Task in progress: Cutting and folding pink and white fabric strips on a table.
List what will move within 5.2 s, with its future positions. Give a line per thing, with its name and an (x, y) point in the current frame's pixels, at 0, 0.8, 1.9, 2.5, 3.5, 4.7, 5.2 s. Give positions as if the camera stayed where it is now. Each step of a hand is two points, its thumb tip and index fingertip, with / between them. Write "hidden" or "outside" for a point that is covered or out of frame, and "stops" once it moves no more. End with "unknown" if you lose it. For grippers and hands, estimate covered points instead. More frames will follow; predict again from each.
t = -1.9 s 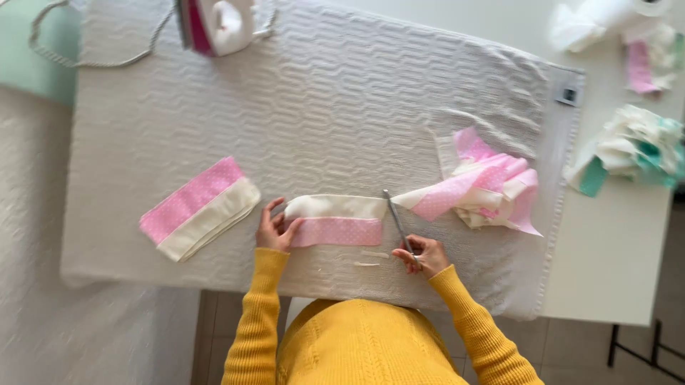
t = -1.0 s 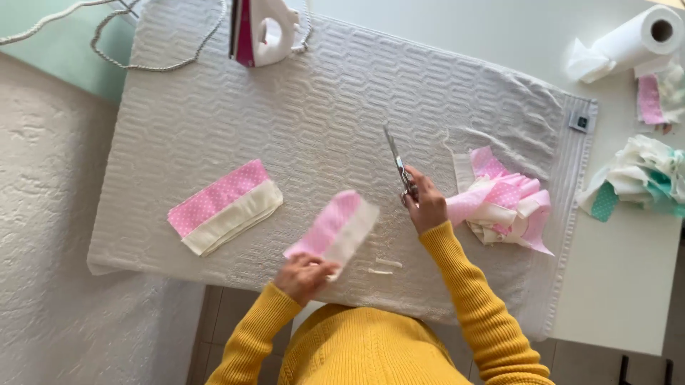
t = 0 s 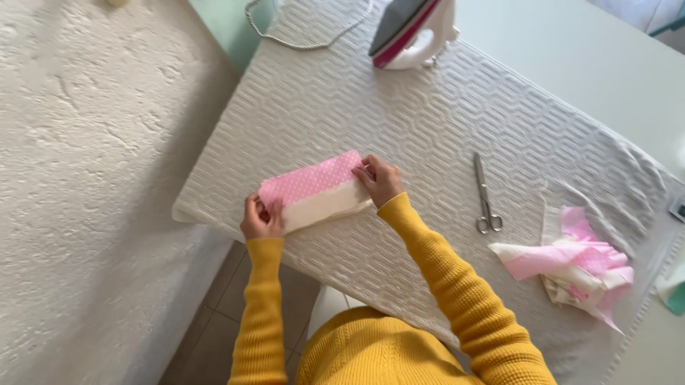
metal scissors: (484, 198) (484, 198) (484, 198) (478, 178) (519, 321) (507, 298) (481, 215)
pink and white fabric strip: (541, 259) (541, 259) (563, 261) (583, 263) (478, 235) (442, 237) (408, 230)
left hand: (284, 199)/(270, 195) (331, 192)/(324, 166) (518, 261)/(521, 254) (519, 267)/(523, 257) (438, 239)/(428, 229) (391, 239)/(392, 239) (366, 236)/(371, 233)
right hand: (353, 171)/(361, 168) (304, 193)/(303, 165) (596, 314)/(604, 307) (477, 192)/(484, 189) (508, 349)/(503, 314) (481, 315)/(486, 314) (445, 252)/(451, 234)

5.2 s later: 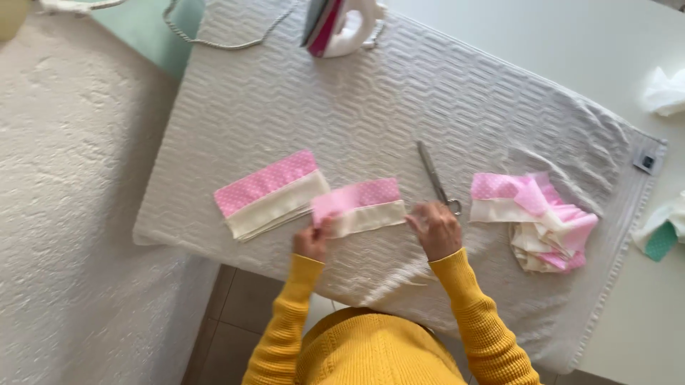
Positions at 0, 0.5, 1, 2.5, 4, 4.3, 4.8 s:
metal scissors: (438, 184) (438, 184) (438, 184) (430, 169) (501, 166) (476, 240) (462, 241)
pink and white fabric strip: (360, 207) (281, 184) (276, 188) (273, 197) stops
pink and white fabric strip: (506, 198) (506, 198) (506, 198) (506, 198) (403, 202) (396, 203) (393, 210)
left hand: (328, 219)/(335, 215) (236, 203)/(250, 202) (245, 198)/(226, 189) (466, 150)/(477, 132) (374, 204)/(368, 189) (365, 233)/(361, 226) (369, 241)/(366, 231)
right hand: (413, 223)/(417, 205) (335, 162)/(331, 157) (317, 171)/(320, 161) (432, 195)/(445, 184) (502, 184)/(500, 173) (466, 272)/(461, 255) (454, 259)/(453, 260)

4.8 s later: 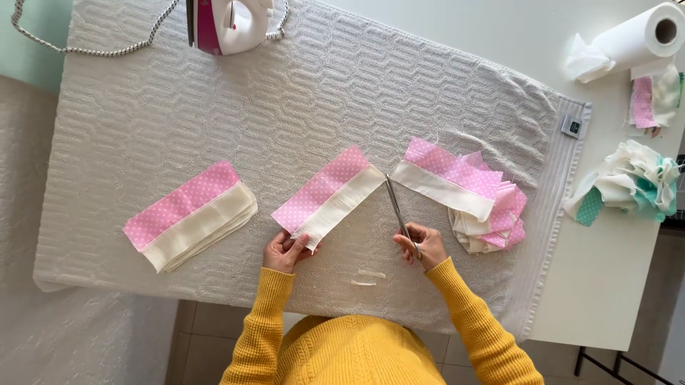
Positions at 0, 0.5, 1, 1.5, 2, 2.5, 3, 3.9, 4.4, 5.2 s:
metal scissors: (400, 219) (410, 231) (397, 232) (397, 232) (397, 232) (397, 232) (423, 227) (413, 258) (412, 249) (411, 247)
pink and white fabric strip: (329, 198) (333, 188) (312, 199) (208, 191) (197, 194) (198, 196) (200, 210) stops
pink and white fabric strip: (446, 180) (446, 180) (446, 180) (446, 180) (446, 180) (446, 180) (446, 180) (340, 197) stops
left hand: (306, 236)/(303, 224) (310, 219)/(318, 221) (303, 222)/(309, 207) (168, 226)/(161, 212) (156, 216)/(129, 205) (186, 210)/(153, 189) (412, 166)/(396, 150) (304, 213)/(295, 211) (304, 226)/(299, 214) (310, 223)/(310, 220)
right hand: (396, 238)/(397, 237) (405, 255)/(413, 250) (358, 259)/(337, 247) (237, 169)/(242, 151) (226, 175)/(221, 161) (208, 202)/(209, 158) (426, 241)/(438, 232) (403, 281)/(405, 276) (405, 269)/(408, 271) (399, 263)/(405, 265)

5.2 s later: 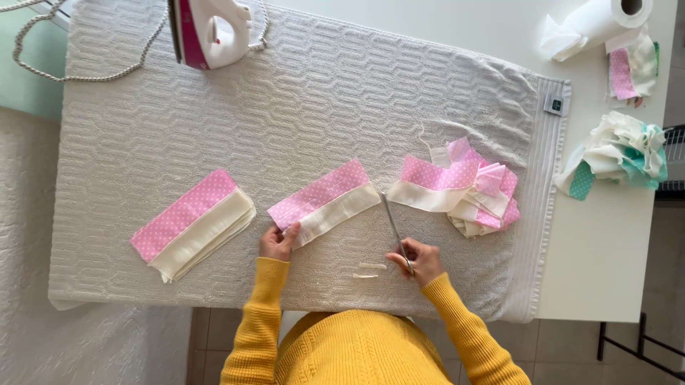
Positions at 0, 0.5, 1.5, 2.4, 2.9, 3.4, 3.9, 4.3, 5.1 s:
metal scissors: (398, 238) (394, 228) (394, 228) (401, 221) (404, 236) (399, 246) (390, 236) (394, 240) (389, 232)
pink and white fabric strip: (324, 202) (301, 207) (191, 208) (187, 217) stops
pink and white fabric strip: (432, 185) (432, 185) (432, 185) (432, 185) (388, 166) (311, 196) (313, 202) (314, 203) (214, 208)
left hand: (299, 226)/(300, 224) (287, 224)/(293, 211) (133, 240)/(108, 231) (340, 187)/(327, 176) (347, 169)/(341, 175) (276, 214)/(268, 216) (282, 224)/(279, 214) (286, 223)/(286, 223) (164, 251)/(176, 238)
right hand: (389, 256)/(396, 258) (347, 285)/(338, 252) (205, 189)/(203, 164) (397, 237)/(412, 224) (411, 253)/(412, 248) (395, 273)/(391, 266) (384, 255)/(386, 256) (389, 260)/(395, 259) (257, 175)/(254, 165)

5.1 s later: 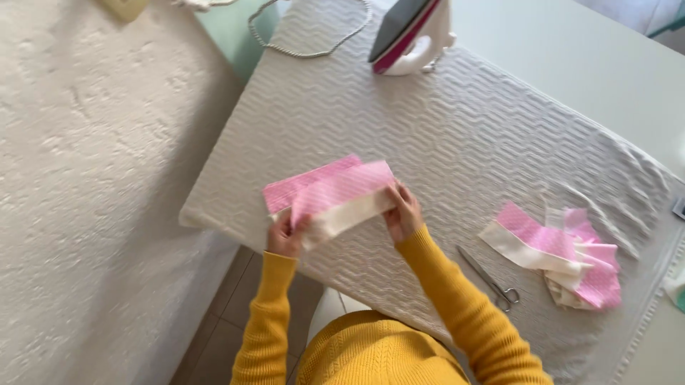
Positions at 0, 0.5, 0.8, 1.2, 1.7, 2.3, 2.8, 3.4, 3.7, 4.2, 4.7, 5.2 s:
metal scissors: (489, 280) (489, 280) (489, 280) (489, 280) (480, 265) (502, 292) (485, 292) (483, 275) (491, 281) stops
pink and white fabric strip: (342, 201) (315, 195) (315, 195) (314, 196) (307, 202) (307, 202) (307, 202) (307, 202) (307, 202) (307, 202) hidden hidden
pink and white fabric strip: (532, 242) (532, 242) (532, 242) (532, 242) (532, 242) (489, 219) (425, 227) (424, 231) (426, 227) (398, 222) (315, 198) (314, 195)
left hand: (307, 219)/(312, 213) (281, 203)/(268, 202) (286, 203)/(280, 191) (314, 202)/(304, 180) (416, 210)/(408, 204) (454, 211)/(442, 216) (394, 242)/(388, 239) (392, 249)/(387, 248) (397, 240)/(397, 247) (371, 231)/(376, 225) (289, 214)/(281, 207) (311, 206)/(304, 184)
right hand: (392, 186)/(387, 178) (353, 182)/(358, 171) (343, 192)/(350, 171) (314, 201)/(319, 167) (477, 270)/(492, 259) (502, 312)/(499, 300) (478, 314)/(474, 311) (472, 290)/(473, 294) (484, 305)/(495, 293) (425, 251)/(403, 231) (351, 180)/(358, 161) (303, 205)/(301, 180)

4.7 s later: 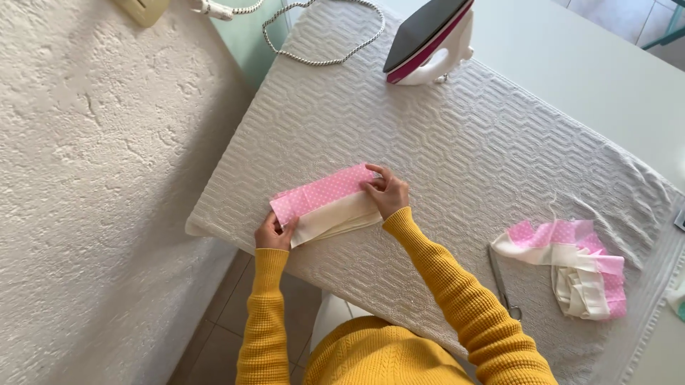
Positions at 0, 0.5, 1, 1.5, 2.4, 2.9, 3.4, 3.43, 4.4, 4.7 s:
metal scissors: (502, 287) (502, 287) (502, 287) (501, 288) (500, 321) (499, 315) (504, 316) (503, 317) (518, 304) (518, 304)
pink and white fabric strip: (326, 203) (327, 200) (347, 202) (373, 216) (373, 216) (373, 216) (373, 216) (373, 216) hidden hidden
pink and white fabric strip: (537, 243) (537, 243) (537, 243) (550, 248) (438, 244) (442, 252) (446, 252) (446, 252) (335, 208) (331, 206)
left hand: (298, 217)/(289, 210) (320, 209)/(314, 188) (335, 211)/(331, 189) (513, 244)/(500, 228) (409, 254)/(401, 249) (414, 263)/(408, 255) (417, 263)/(412, 256) (417, 262)/(413, 255) (301, 229)/(298, 215) (301, 228)/(285, 216)
right hand: (363, 184)/(370, 165) (313, 209)/(312, 183) (384, 206)/(398, 177) (502, 307)/(512, 303) (489, 341)/(488, 340) (485, 331)/(484, 332) (488, 331)/(490, 334) (488, 332)/(492, 333) (373, 192)/(382, 170) (367, 191)/(377, 168)

